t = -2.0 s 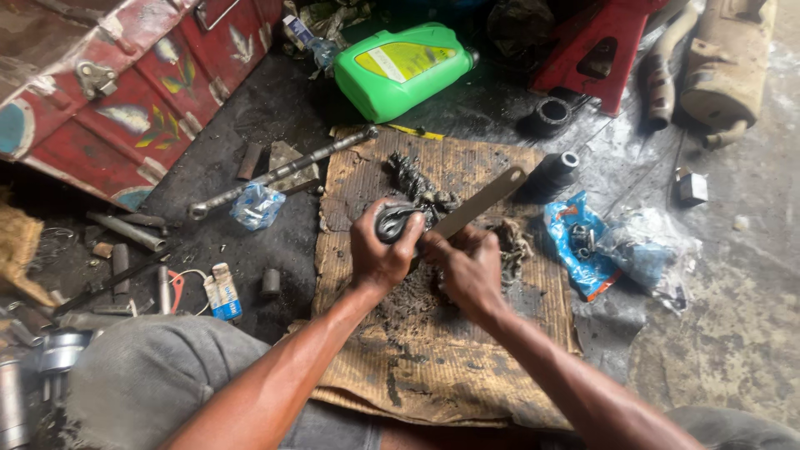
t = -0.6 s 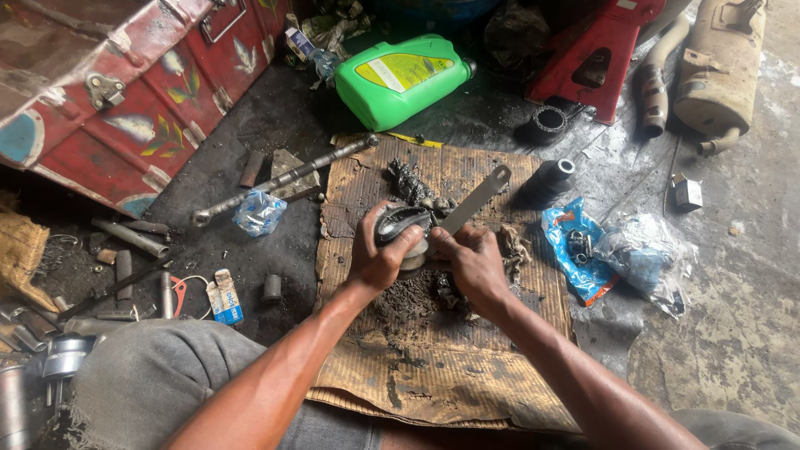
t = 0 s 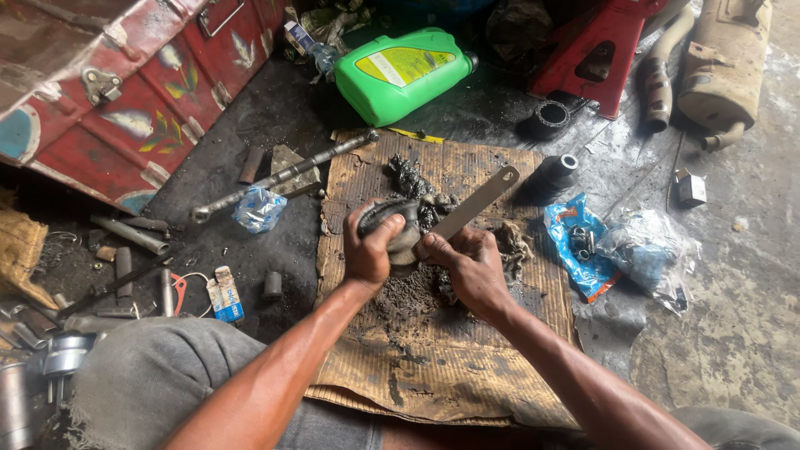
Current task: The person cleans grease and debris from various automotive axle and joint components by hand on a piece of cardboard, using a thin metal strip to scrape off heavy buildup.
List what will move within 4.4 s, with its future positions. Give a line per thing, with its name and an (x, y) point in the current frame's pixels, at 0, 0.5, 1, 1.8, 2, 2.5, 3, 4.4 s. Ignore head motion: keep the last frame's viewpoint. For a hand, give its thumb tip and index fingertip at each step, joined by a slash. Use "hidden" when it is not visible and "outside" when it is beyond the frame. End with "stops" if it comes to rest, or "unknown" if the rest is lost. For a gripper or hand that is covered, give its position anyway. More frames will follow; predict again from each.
thin flat metal strip: (470, 209) (471, 202) (472, 202) (466, 211) (477, 210) (467, 217) (449, 225) (483, 206)
left hand: (393, 219)/(393, 209) (397, 222)/(405, 215) (401, 226)/(408, 223) (396, 219)/(391, 213) (397, 220)/(393, 216) (392, 219)/(385, 212) (397, 217)/(387, 210) (418, 223)/(415, 211)
right hand: (430, 238)/(423, 238) (433, 236)/(429, 241) (431, 232)/(427, 239) (421, 245)/(421, 245) (429, 236)/(424, 240) (422, 247)/(418, 251) (408, 262)/(408, 269) (433, 232)/(426, 241)

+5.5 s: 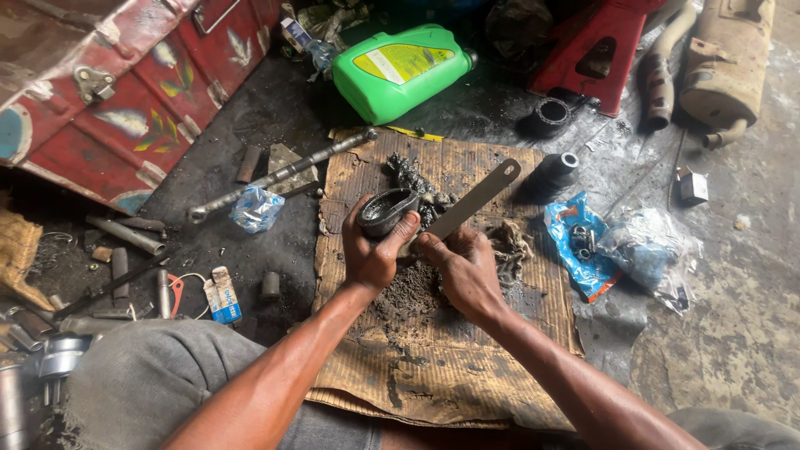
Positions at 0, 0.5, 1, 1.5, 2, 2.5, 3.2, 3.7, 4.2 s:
black ribbed rubber CV boot: (390, 220) (398, 218) (389, 220) (393, 224) (381, 220) (389, 222) (390, 218) (396, 217) (407, 225)
thin flat metal strip: (470, 204) (481, 198) (465, 208) (476, 201) (449, 215) (472, 212) (481, 198) stops
left hand: (411, 216)/(404, 206) (418, 230)/(409, 204) (411, 210)/(394, 202) (410, 215)/(395, 213) (398, 206)/(385, 204) (408, 213)/(388, 210) (411, 205)/(406, 212) (430, 226)/(417, 216) (425, 214)/(425, 217)
right hand: (426, 237)/(417, 240) (437, 227)/(433, 231) (419, 244)/(415, 246) (432, 229)/(425, 234) (409, 253)/(406, 257) (425, 239)/(419, 245) (440, 237)/(439, 215) (448, 214)/(436, 219) (443, 218)/(440, 221)

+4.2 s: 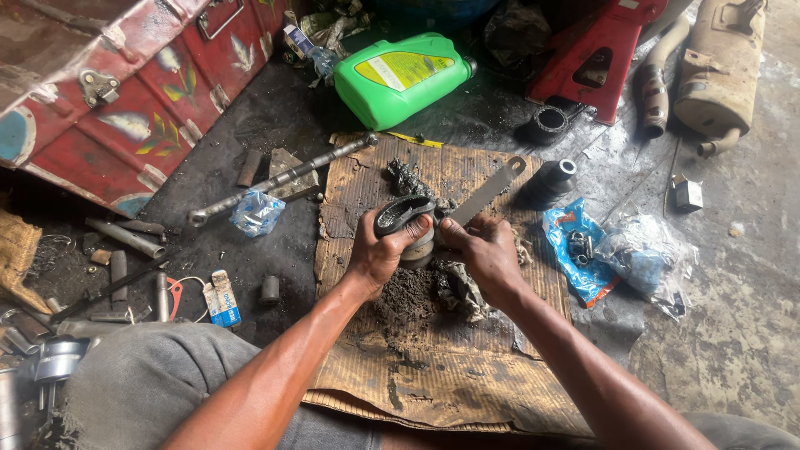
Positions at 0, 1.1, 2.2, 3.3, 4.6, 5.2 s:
black ribbed rubber CV boot: (409, 230) (399, 226) (416, 228) (409, 223) (400, 224) (391, 221)
thin flat metal strip: (481, 198) (475, 212) (487, 203) (484, 214) (484, 216) (491, 202)
left hand: (427, 219)/(426, 222) (416, 216)/(413, 220) (436, 238)/(429, 213) (426, 219)/(369, 202) (410, 215)/(395, 209) (414, 218)/(408, 212)
right hand: (445, 223)/(441, 226) (432, 237)/(426, 241) (450, 228)/(443, 226) (440, 239)/(434, 236) (437, 238)/(432, 240) (445, 227)/(442, 228)

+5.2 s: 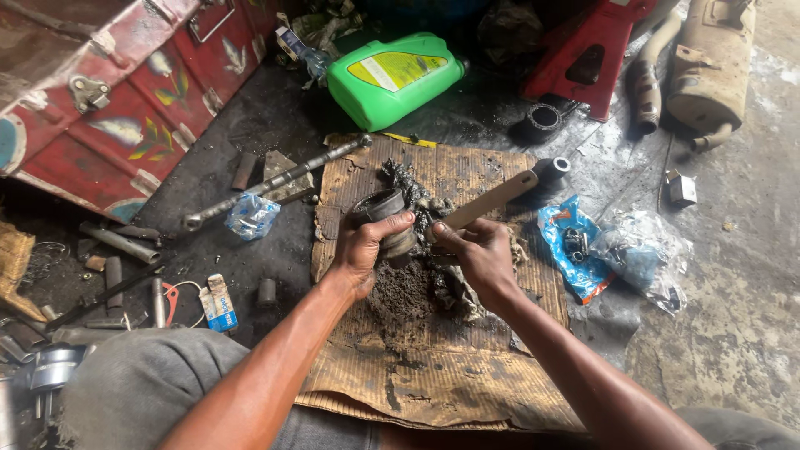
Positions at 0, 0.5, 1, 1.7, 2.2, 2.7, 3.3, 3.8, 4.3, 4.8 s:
black ribbed rubber CV boot: (386, 222) (397, 233) (379, 224) (400, 230) (395, 232) (402, 252) (411, 260) (411, 260) (413, 262) (411, 266)
thin flat metal strip: (485, 202) (464, 208) (446, 225) (491, 209) (470, 210) (494, 201) (489, 229) (489, 223) (493, 224) (491, 214)
left hand: (408, 219)/(403, 214) (415, 231)/(412, 218) (396, 213)/(395, 216) (417, 231)/(412, 222) (421, 224)/(415, 223) (394, 209)/(405, 239) (392, 211)/(426, 237) (392, 211)/(420, 237) (391, 214)/(427, 234) (402, 225)/(422, 249)
right hand: (440, 228)/(437, 228) (429, 240)/(423, 240) (410, 265)/(404, 256) (440, 235)/(437, 232) (432, 243)/(430, 238) (444, 226)/(443, 221) (442, 233)/(434, 238) (445, 230)/(438, 234) (453, 223)/(449, 229) (438, 233)/(433, 236)

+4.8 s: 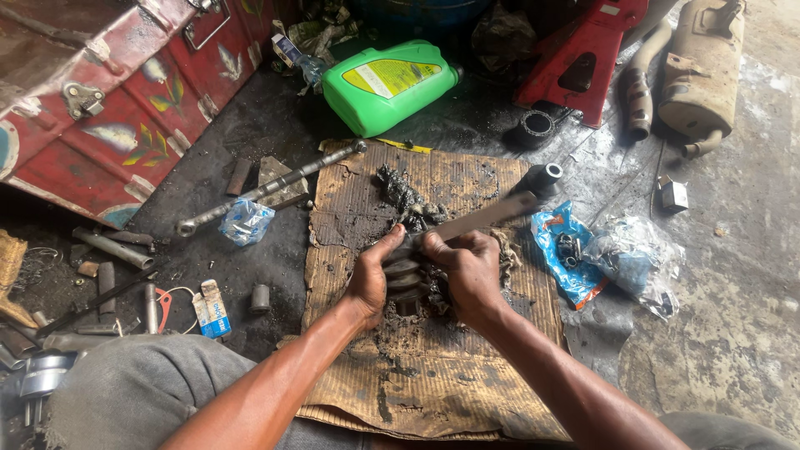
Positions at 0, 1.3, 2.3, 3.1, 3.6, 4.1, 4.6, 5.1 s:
black ribbed rubber CV boot: (404, 271) (409, 266) (375, 248) (386, 260) (397, 260) (401, 268) (399, 274) (422, 252)
thin flat metal strip: (482, 219) (478, 225) (507, 226) (477, 221) (489, 204) (471, 227) (459, 222) (482, 212)
left hand: (395, 230)/(415, 254) (380, 220)/(418, 259) (419, 268)/(398, 223) (385, 229)/(402, 245) (392, 233)/(408, 233) (402, 232)/(421, 252) (403, 235)/(429, 256) (428, 256)/(426, 286)
right hand: (430, 238)/(426, 241) (425, 245)/(420, 245) (478, 265)/(482, 242) (441, 246)/(444, 231) (453, 229)/(454, 222) (438, 249)/(437, 239) (443, 262)/(434, 251) (457, 235)/(457, 225)

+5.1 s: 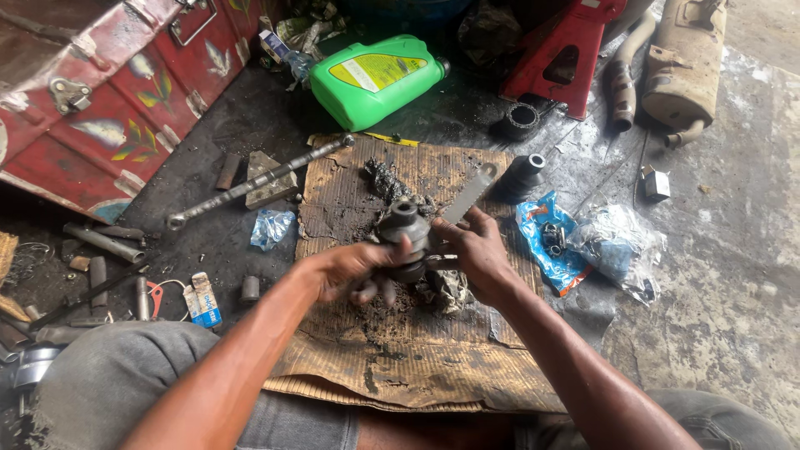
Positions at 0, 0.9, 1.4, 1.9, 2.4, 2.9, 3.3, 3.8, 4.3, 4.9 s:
thin flat metal strip: (462, 200) (465, 212) (468, 211) (463, 213) (467, 212) (469, 210) (470, 211) (463, 210) (471, 206) (461, 218)
left hand: (408, 242)/(410, 274) (407, 238)/(410, 239) (410, 241)/(405, 234) (406, 242)/(410, 233) (410, 246)/(405, 224) stops
right hand: (438, 222)/(439, 214) (435, 234)/(434, 230) (436, 229)/(432, 232) (431, 233)/(429, 236) (435, 230)/(429, 234) (429, 231)/(423, 238) (428, 232)/(424, 239) (422, 234)/(419, 241) (432, 227)/(427, 233) (428, 237)/(423, 241)

